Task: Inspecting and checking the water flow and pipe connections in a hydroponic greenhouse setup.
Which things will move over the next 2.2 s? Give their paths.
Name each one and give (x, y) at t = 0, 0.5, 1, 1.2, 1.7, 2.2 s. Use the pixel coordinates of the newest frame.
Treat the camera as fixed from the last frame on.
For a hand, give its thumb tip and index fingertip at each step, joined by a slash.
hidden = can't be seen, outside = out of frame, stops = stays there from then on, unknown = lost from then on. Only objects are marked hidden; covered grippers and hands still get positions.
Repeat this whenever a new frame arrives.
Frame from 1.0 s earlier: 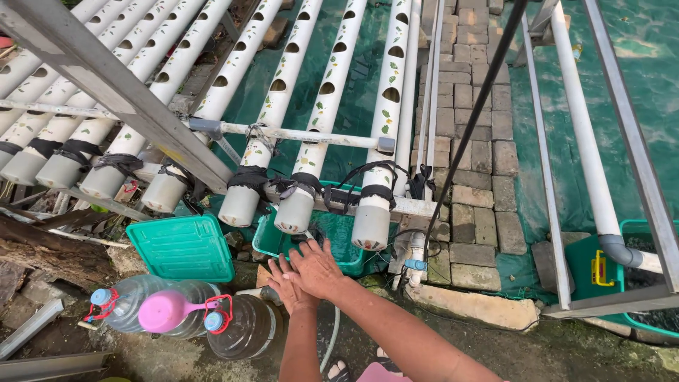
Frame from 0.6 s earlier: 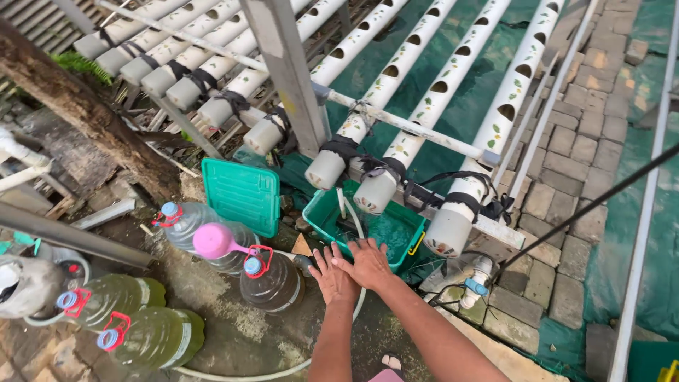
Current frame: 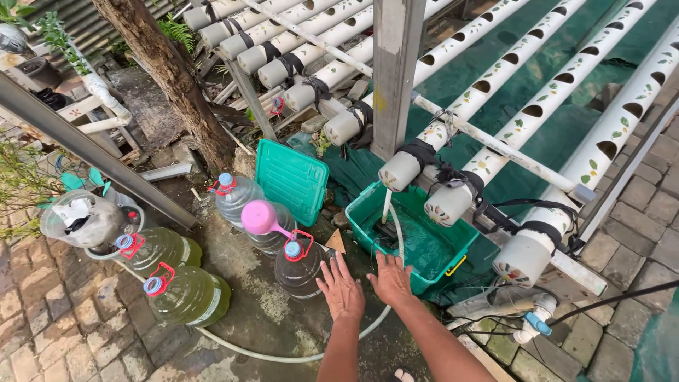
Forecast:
left hand: (358, 282)/(335, 253) (318, 292)/(297, 260) (334, 311)/(322, 277) (335, 315)/(326, 279) (340, 317)/(332, 280) (328, 313)/(317, 279)
right hand: (370, 277)/(380, 251) (336, 286)/(353, 254) (347, 310)/(371, 283) (352, 315)/(376, 289) (358, 317)/(383, 292) (345, 316)/(368, 289)

